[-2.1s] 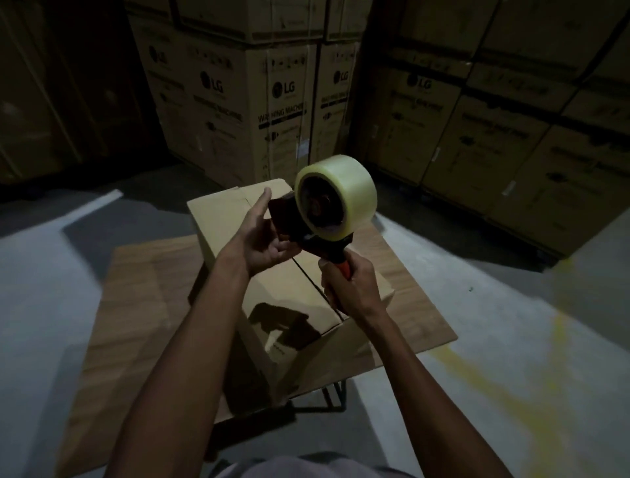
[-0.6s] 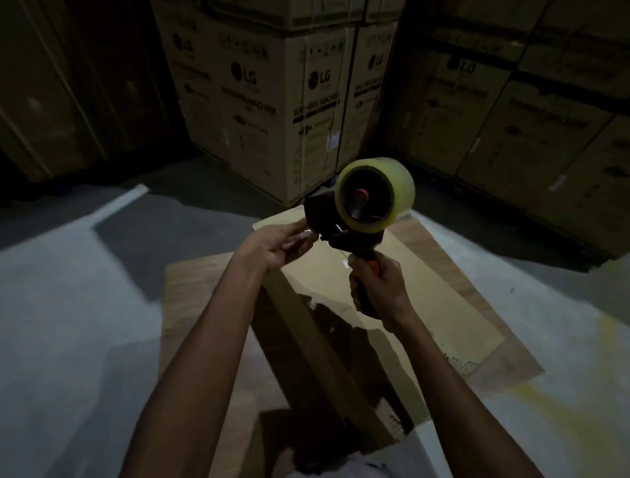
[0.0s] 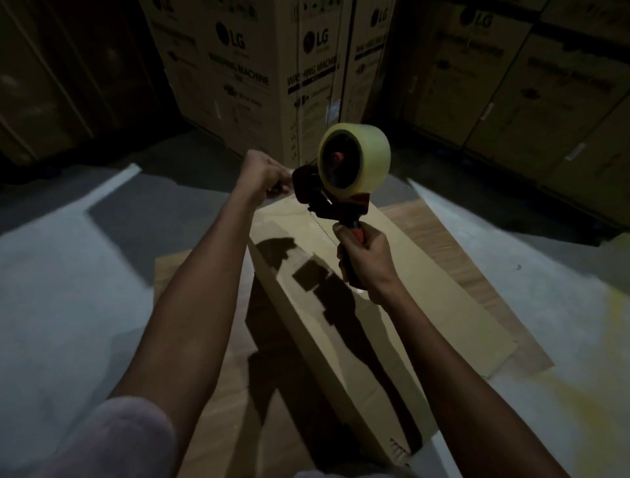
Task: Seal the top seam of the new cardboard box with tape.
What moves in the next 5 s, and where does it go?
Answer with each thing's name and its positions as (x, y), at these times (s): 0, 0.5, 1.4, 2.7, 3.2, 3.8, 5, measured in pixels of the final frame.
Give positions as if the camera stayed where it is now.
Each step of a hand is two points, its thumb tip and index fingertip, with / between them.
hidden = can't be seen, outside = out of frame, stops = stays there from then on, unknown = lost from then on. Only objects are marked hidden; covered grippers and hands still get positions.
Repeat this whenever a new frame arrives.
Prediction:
red and black tape dispenser with clear tape roll: (342, 185) (340, 188) (331, 201) (336, 219) (340, 218) (342, 219) (355, 234)
left hand: (287, 177)/(290, 178) (290, 170)/(287, 175) (287, 197)/(281, 197) (303, 199)/(299, 203) (303, 205)/(301, 194) (306, 207)/(306, 199) (323, 213)/(310, 217)
right hand: (337, 228)/(344, 244) (340, 224)/(346, 241) (334, 230)/(327, 239) (338, 251)/(348, 266) (344, 255)/(350, 266) (346, 251)/(356, 263) (357, 270)/(366, 279)

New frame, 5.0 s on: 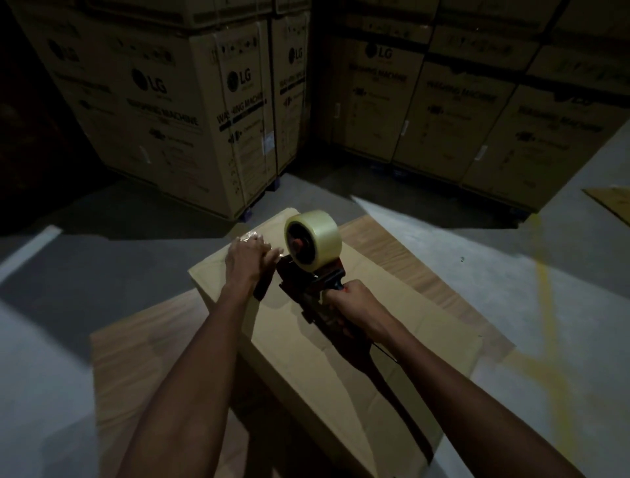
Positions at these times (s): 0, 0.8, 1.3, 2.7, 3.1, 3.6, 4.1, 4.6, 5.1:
red and black tape dispenser with clear tape roll: (314, 262) (326, 267) (327, 274) (349, 294) (349, 294) (348, 294) (362, 304) (376, 311) (373, 318)
left hand: (277, 246)/(264, 251) (280, 245)/(267, 252) (280, 256)/(270, 244) (285, 264)/(276, 250) (299, 279)/(294, 264) (302, 279)/(296, 266) (305, 279)/(298, 265) (319, 290)/(307, 278) (325, 298)/(320, 292)
right hand: (323, 298)/(334, 306) (338, 300)/(352, 313) (340, 308)/(356, 321) (367, 333)/(384, 344) (367, 336)/(378, 345) (366, 336)/(380, 347) (383, 348)/(400, 362) (395, 358)/(410, 371) (393, 362)/(408, 376)

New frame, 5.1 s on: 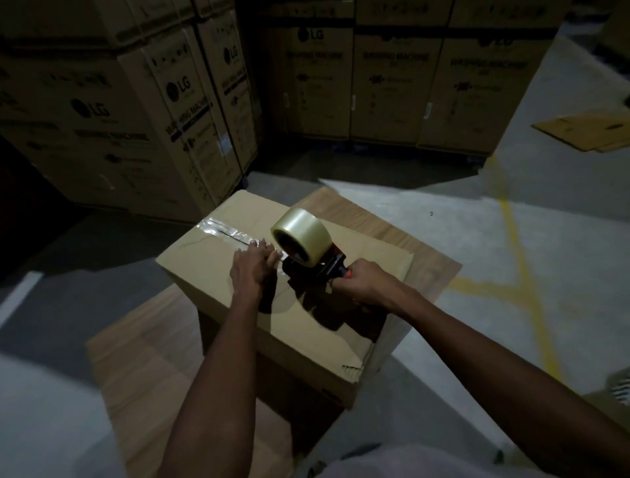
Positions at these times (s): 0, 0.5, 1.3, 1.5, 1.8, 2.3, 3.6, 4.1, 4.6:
red and black tape dispenser with clear tape roll: (309, 253) (339, 265) (354, 271) (368, 275) (374, 281) (387, 279) (422, 307) (443, 312) (450, 341)
left hand: (276, 253)/(273, 251) (280, 251)/(273, 247) (302, 263)/(295, 258) (303, 264)/(295, 258) (320, 273)/(312, 270) (326, 273)/(317, 270) (367, 287)/(355, 289) (378, 290)/(363, 288) (380, 292)/(362, 288)
right hand: (330, 283)/(347, 292) (362, 296)/(380, 303) (384, 307)/(397, 310) (396, 310)/(413, 317) (398, 317)/(411, 327) (420, 313)/(440, 319) (455, 351)/(473, 356) (484, 360)/(506, 364) (489, 390)/(506, 398)

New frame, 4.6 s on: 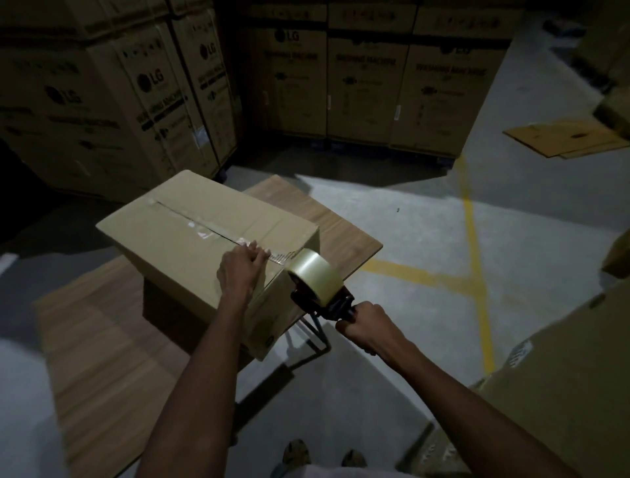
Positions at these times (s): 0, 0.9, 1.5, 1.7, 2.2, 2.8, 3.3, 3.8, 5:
red and black tape dispenser with clear tape roll: (319, 289) (306, 282) (337, 270) (328, 248) (303, 240) stops
plain brown cardboard box: (210, 246) (210, 246) (155, 297) (154, 295) (158, 289) stops
left hand: (268, 248)/(258, 248) (264, 258)/(259, 249) (257, 261)/(230, 259) (273, 268)/(251, 241) (269, 242)/(256, 232) (260, 247)/(254, 231) (158, 273)/(158, 266) (80, 300)/(82, 287) (6, 306)/(19, 329)
right hand: (341, 326)/(353, 332) (328, 321)/(338, 323) (338, 289)/(341, 310) (330, 270)/(332, 280) (303, 265)/(309, 264) (279, 231)/(271, 241) (257, 249)/(265, 226) (203, 269)/(216, 249) (120, 297)/(134, 277)

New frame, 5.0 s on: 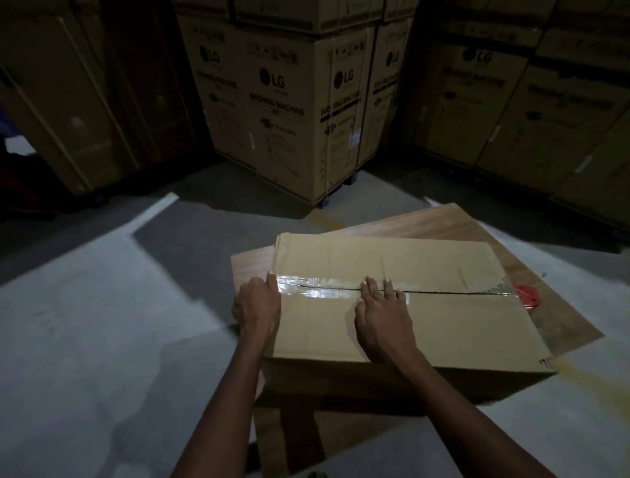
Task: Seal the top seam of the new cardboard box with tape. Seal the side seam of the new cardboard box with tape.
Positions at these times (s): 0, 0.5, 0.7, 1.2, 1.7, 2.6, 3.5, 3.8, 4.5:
red and black tape dispenser with clear tape roll: (526, 298) (526, 298) (526, 298) (526, 298) (526, 298) (539, 301) outside outside (567, 211)
left hand: (271, 273)/(266, 295) (286, 311)/(261, 316) (290, 318)/(252, 306) (454, 348)/(443, 323) (562, 370)/(534, 320) (556, 328)/(522, 288) (585, 230)/(607, 283) (587, 240)/(589, 254) (500, 208)/(501, 212)
right hand: (360, 301)/(364, 282) (363, 303)/(365, 282) (361, 311)/(363, 293) (494, 348)/(486, 336) (569, 370)/(574, 361) (530, 335)/(538, 336) outside (626, 291)/(629, 294) (558, 249)/(558, 263)

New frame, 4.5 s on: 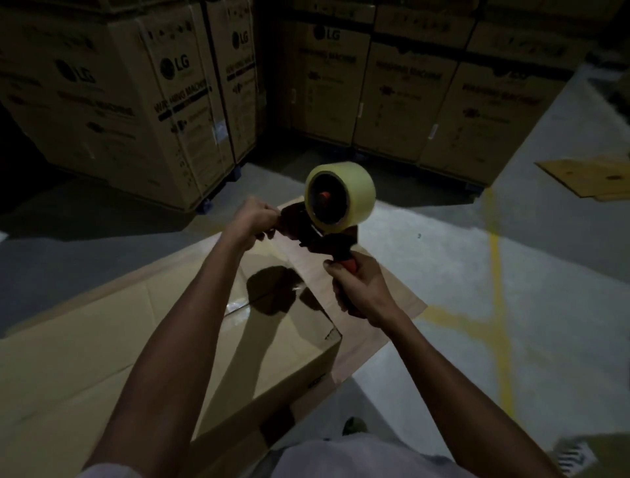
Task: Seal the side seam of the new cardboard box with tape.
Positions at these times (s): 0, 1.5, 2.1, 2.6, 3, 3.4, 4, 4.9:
red and black tape dispenser with clear tape roll: (330, 217) (317, 247) (319, 248) (331, 265) (329, 267) (348, 290) (374, 323) (386, 351)
left hand: (282, 218)/(281, 224) (279, 228)/(271, 228) (280, 237)/(278, 238) (285, 243)/(279, 246) (290, 254)/(279, 263) (298, 266)/(294, 271) (309, 286)/(304, 280) (329, 308)/(323, 302)
right hand: (327, 260)/(334, 273) (321, 285)/(328, 301) (321, 286)/(327, 301) (336, 311)/(338, 320) (338, 314)/(343, 324) (350, 336)/(356, 346) (374, 371)/(385, 386) (387, 404)/(398, 417)

